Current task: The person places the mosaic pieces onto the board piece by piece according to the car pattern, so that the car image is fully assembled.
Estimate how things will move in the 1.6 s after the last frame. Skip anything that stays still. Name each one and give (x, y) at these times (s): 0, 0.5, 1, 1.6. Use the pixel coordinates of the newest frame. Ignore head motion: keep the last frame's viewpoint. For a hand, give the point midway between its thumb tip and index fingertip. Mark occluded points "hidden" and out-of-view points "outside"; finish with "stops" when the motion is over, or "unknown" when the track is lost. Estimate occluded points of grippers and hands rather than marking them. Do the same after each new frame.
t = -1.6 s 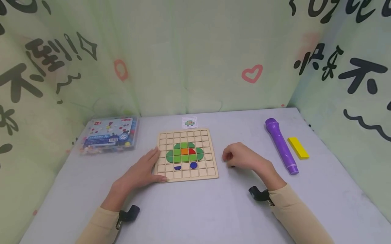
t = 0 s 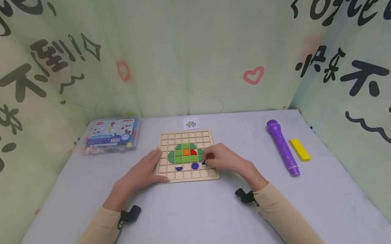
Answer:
blue semicircle mosaic piece: (204, 163) (182, 162) (178, 165) hidden
right hand: (211, 161) (189, 161) (183, 163) unknown

